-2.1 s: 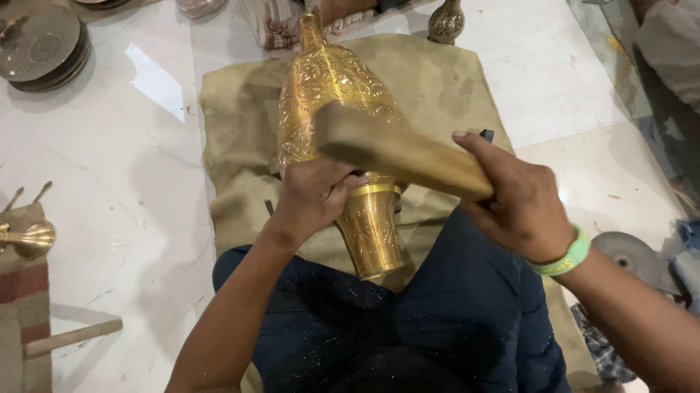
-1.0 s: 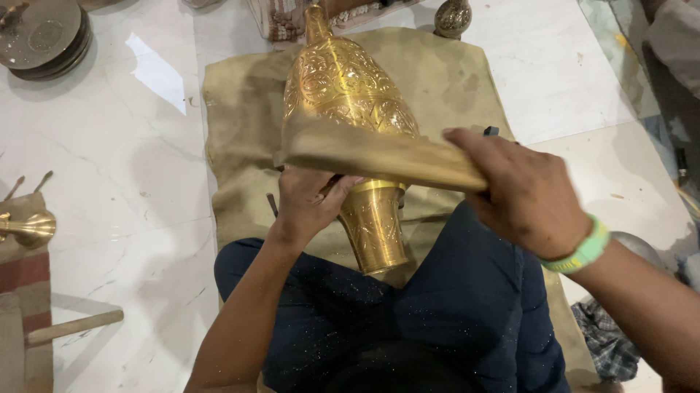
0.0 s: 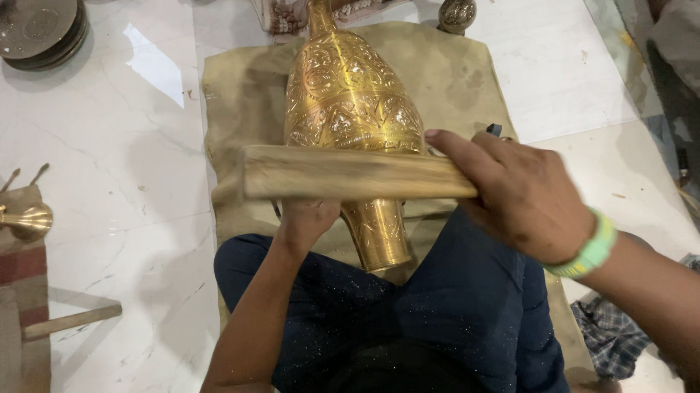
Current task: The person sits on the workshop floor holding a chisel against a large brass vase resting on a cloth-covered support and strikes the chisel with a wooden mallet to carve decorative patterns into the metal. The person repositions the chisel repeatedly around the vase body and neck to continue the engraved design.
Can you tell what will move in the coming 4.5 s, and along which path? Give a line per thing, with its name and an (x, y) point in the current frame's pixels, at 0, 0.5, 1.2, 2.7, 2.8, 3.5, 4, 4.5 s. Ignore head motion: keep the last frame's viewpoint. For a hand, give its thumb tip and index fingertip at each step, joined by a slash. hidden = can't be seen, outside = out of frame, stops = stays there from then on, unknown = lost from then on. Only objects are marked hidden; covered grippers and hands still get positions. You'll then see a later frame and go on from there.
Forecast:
large engraved brass vase: (354, 120) (354, 120) (354, 120) (354, 120) (354, 120) (343, 117) (349, 115) (402, 174)
wooden bar mallet: (394, 176) (407, 170) (393, 175) (539, 286) (538, 300) (533, 283) stops
left hand: (343, 181)/(339, 171) (339, 179)/(337, 168) (341, 186)/(328, 175) (253, 242)/(244, 232) (256, 239)/(250, 228) (287, 54)/(316, 64) (324, 34)/(345, 43) (273, 122)/(301, 110)
right hand: (448, 181)/(432, 134) (459, 171)/(428, 130) (460, 159)/(420, 132) (520, 304)/(539, 281) (520, 310)/(538, 290) (400, 286)/(412, 237) (439, 261)/(449, 220) (615, 265)/(576, 219)

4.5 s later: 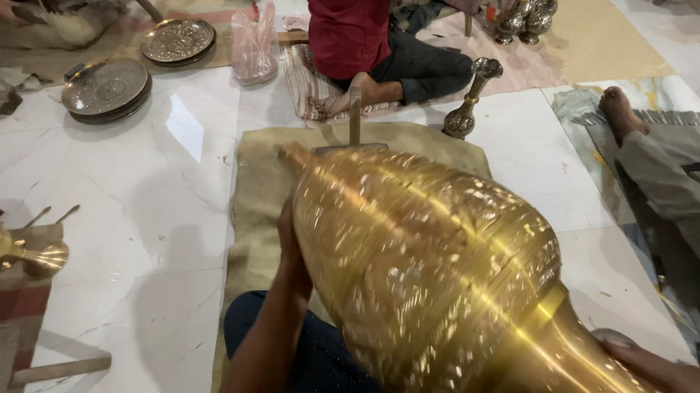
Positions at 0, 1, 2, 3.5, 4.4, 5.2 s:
large engraved brass vase: (432, 273) (393, 252) (384, 212) (374, 233) (388, 258) (383, 254)
small dark metal chisel: hidden hidden hidden (296, 216) (298, 243) (315, 237)
left hand: (298, 194)/(323, 187) (367, 299)/(379, 300) (338, 305)/(334, 301) (300, 215)/(313, 215) (303, 236)/(319, 240) (324, 241)/(325, 221)
right hand: (606, 364)/(567, 313) (427, 168)/(417, 173) (427, 85)/(397, 102) (433, 238)/(435, 211) (446, 238)/(434, 224) (499, 345)/(516, 344)

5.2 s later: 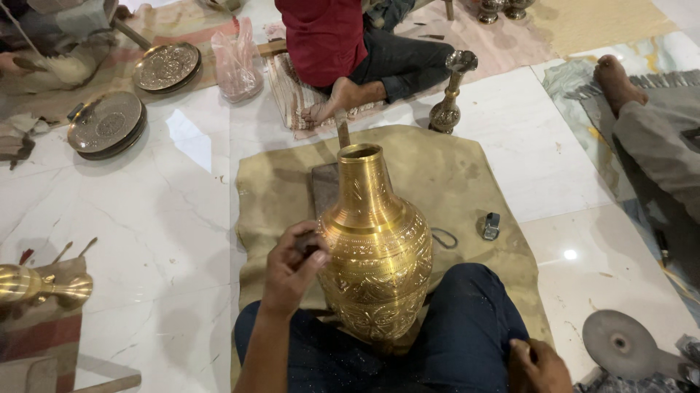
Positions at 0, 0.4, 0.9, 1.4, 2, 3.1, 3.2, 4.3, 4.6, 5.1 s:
wooden bar mallet: (527, 358) (544, 349) (488, 246) (454, 157) (493, 181) (485, 176) (500, 180) (446, 164) (452, 171) (458, 175)
small dark metal chisel: (310, 249) (344, 183) (351, 191) (351, 190) (347, 200) (346, 192) (348, 194) (352, 190) (355, 190) (360, 190)
left hand: (319, 252)/(318, 232) (359, 193)/(349, 177) (363, 199)/(354, 182) (363, 199)/(354, 183) (363, 200)/(352, 183) (357, 200)/(343, 182) (358, 198)/(347, 188) (365, 201)/(354, 178) (367, 200)/(356, 177) (371, 200)/(357, 172)
right hand: (506, 331)/(523, 328) (585, 302)/(565, 300) (464, 275)/(477, 265) (469, 197)/(459, 147) (473, 195)/(446, 151) (478, 194)/(441, 150) (484, 195)/(443, 153) (478, 196)/(442, 150) (485, 195)/(449, 153) (487, 199)/(454, 148)

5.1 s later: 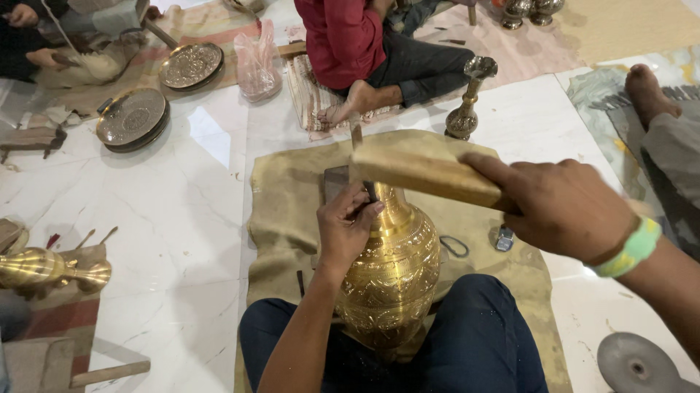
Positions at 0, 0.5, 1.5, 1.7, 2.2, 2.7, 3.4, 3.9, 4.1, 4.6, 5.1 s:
wooden bar mallet: (465, 184) (467, 169) (473, 173) (468, 175) (475, 180) (478, 184) (488, 187) (465, 163) (444, 147) (441, 158) (453, 162)
left hand: (381, 204)/(367, 175) (374, 203)/(363, 180) (379, 204)/(367, 180) (378, 204)/(366, 178) (375, 204)/(362, 176) (379, 205)/(371, 179) (376, 200)/(374, 189) (377, 203)/(364, 177) (378, 203)/(364, 179) (375, 201)/(366, 185) (376, 203)/(364, 185)
right hand: (499, 210)/(467, 156) (504, 205)/(480, 142) (488, 193)/(457, 143) (486, 195)/(457, 150) (489, 203)/(451, 150) (494, 204)/(459, 154) (511, 214)/(481, 156) (500, 187)/(473, 138) (480, 177)/(451, 120) (481, 175)/(446, 140) (483, 173)/(448, 141)

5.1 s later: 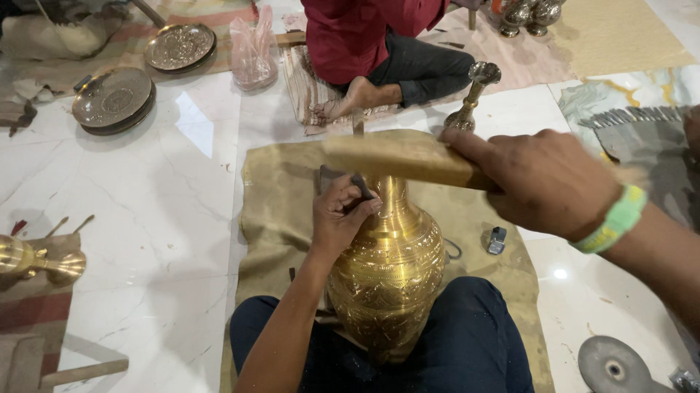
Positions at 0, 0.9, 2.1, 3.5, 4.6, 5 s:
wooden bar mallet: (459, 166) (444, 163) (456, 167) (447, 136) (435, 130) (434, 141)
right hand: (489, 179)/(455, 144) (452, 173)/(423, 130) (482, 184)/(445, 140) (480, 165)/(452, 107) (477, 171)/(442, 121) (474, 178)/(437, 127)

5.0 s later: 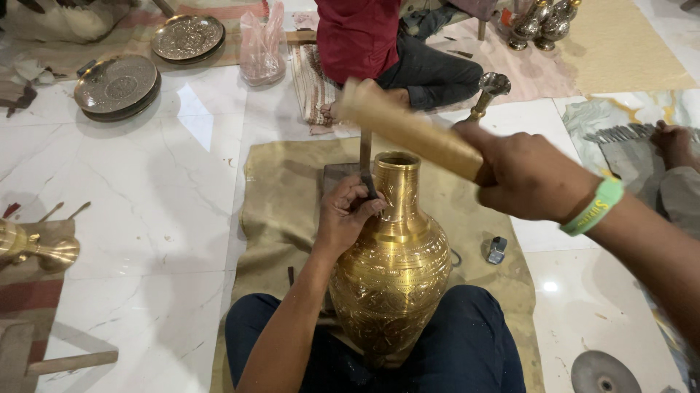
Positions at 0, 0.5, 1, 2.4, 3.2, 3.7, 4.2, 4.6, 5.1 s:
wooden bar mallet: (443, 147) (441, 149) (455, 167) (481, 316) (492, 205) (489, 206) (510, 196) (512, 199) (487, 206)
small dark metal chisel: (371, 189) (371, 187) (372, 186) (416, 193) (415, 190) (415, 189) (413, 188) (411, 191) (405, 191)
left hand: (380, 202)/(374, 179) (380, 201)/(376, 180) (380, 201)/(376, 179) (418, 213)/(418, 183) (414, 210)/(418, 181) (413, 206)/(418, 176) (413, 208)/(417, 178) (409, 209)/(413, 178) (405, 210)/(408, 179)
right hand: (481, 186)/(447, 133) (479, 188)/(446, 136) (489, 197)/(451, 144) (455, 338)/(472, 321) (500, 247)/(497, 194) (508, 243)/(508, 194) (503, 242)/(503, 193) (502, 247)/(503, 191) (495, 250)/(494, 189)

